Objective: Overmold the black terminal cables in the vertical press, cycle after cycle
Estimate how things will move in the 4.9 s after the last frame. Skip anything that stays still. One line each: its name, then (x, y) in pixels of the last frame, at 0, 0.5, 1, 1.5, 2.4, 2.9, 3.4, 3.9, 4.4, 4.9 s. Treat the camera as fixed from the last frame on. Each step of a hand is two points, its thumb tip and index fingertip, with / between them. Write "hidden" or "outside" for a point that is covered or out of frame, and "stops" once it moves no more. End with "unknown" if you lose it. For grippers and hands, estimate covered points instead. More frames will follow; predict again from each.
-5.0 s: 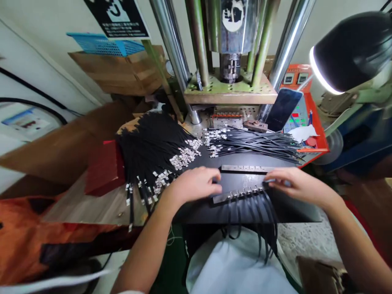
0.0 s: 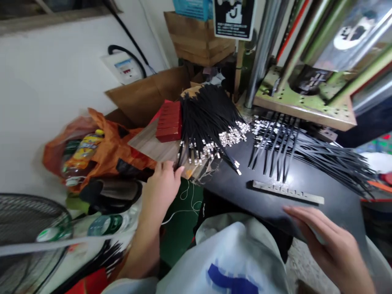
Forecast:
slotted metal jig bar: (288, 192) (288, 192) (288, 192) (291, 192) (297, 193) (280, 190) (278, 190) (288, 193) (285, 189) (285, 189)
bunch of black terminal cables: hidden (172, 160) (312, 203) (300, 216) (300, 218) (303, 224) (303, 223) (298, 226) (293, 218) (293, 218)
left hand: (180, 167)/(174, 166) (166, 174)/(176, 177) (283, 199)/(291, 201) (290, 194)/(286, 198) (285, 189)/(285, 190) (178, 153)/(180, 150) (250, 193)/(258, 192) (268, 187)/(272, 194) (285, 133)/(287, 135) unknown
right hand: (291, 221)/(276, 210) (233, 165)/(234, 168) (342, 211)/(357, 220) (301, 197)/(292, 197) (311, 201)/(306, 194) (310, 201)/(306, 201) (314, 196)/(319, 205) (313, 205)/(310, 199) (332, 218)/(336, 209) (334, 216)/(344, 213)

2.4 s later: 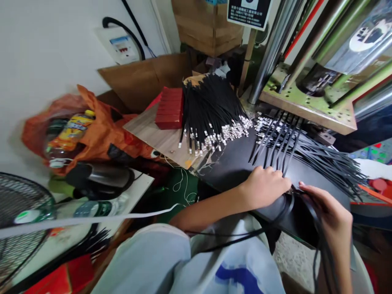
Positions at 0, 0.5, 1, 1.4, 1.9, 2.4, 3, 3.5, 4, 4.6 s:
slotted metal jig bar: hidden hidden hidden hidden (294, 107) (294, 107) (294, 107) (291, 111) (288, 115) (260, 108)
slotted metal jig bar: (293, 190) (276, 187) (275, 187) (285, 190) (282, 186) stops
bunch of black terminal cables: (277, 143) (277, 143) (277, 143) (277, 143) (277, 143) (277, 143) (277, 143) (294, 144) (317, 145) hidden
left hand: (282, 186)/(281, 187) (177, 141)/(179, 139) (250, 187)/(259, 186) (266, 183)/(269, 189) (287, 132)/(289, 134) unknown
right hand: (305, 199)/(301, 192) (304, 199)/(300, 198) (309, 194)/(313, 204) (306, 203)/(304, 197) (322, 216)/(326, 208) (324, 215)/(333, 212) (332, 221)/(343, 217) (340, 229)/(362, 228) (329, 166)/(338, 148) unknown

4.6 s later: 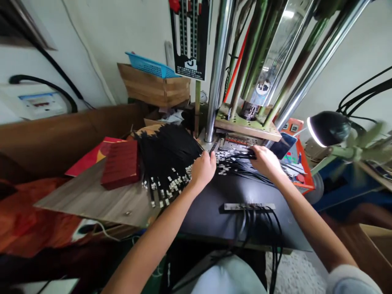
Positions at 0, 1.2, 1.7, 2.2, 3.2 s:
slotted metal jig bar: (215, 147) (253, 193) stops
slotted metal jig bar: (249, 207) (242, 159) (240, 149) (239, 141) (241, 140)
bunch of black terminal cables: (260, 231) (250, 199) (242, 184) (236, 174) (237, 170)
left hand: (213, 154)/(210, 159) (222, 164)/(222, 162) unknown

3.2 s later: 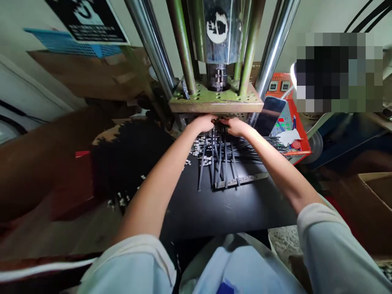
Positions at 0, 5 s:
left hand: (213, 126)/(218, 121) (222, 230)/(230, 229)
right hand: (230, 129)/(222, 125) (256, 213)/(250, 214)

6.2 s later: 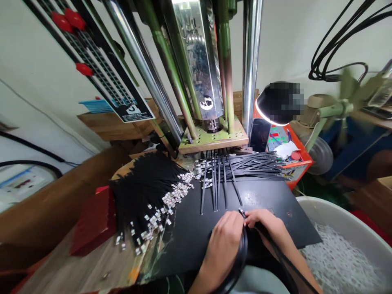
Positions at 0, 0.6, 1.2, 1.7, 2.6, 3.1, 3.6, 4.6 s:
slotted metal jig bar: hidden (242, 223) (249, 220) (247, 223) (226, 229) (226, 229) (220, 228) (218, 232)
bunch of black terminal cables: (254, 249) (245, 251) (251, 252) (248, 258) (211, 271) (211, 271) (228, 241) (231, 259)
left hand: (237, 225)/(245, 230) (230, 222)/(235, 230) (232, 229)/(239, 237) (233, 225)/(233, 228) (139, 277)/(138, 268) (175, 189)/(181, 186) (216, 144)/(212, 144) (253, 168)/(254, 169)
right hand: (254, 224)/(248, 231) (256, 217)/(250, 222) (265, 213)/(260, 213) (262, 215)/(256, 219) (185, 217)/(183, 218) (202, 212)/(200, 214) (251, 221)/(249, 228) (247, 226)/(239, 227)

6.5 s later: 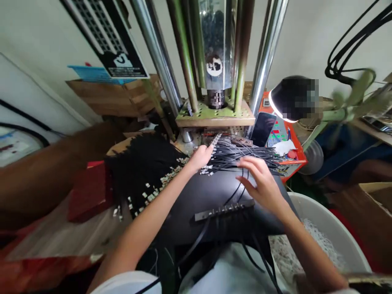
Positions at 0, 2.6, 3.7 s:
slotted metal jig bar: (224, 210) (218, 134) (218, 131)
bunch of black terminal cables: (230, 241) (218, 167) (217, 166)
right hand: (239, 175)/(237, 163) (223, 134)/(224, 129) (231, 141)/(224, 133)

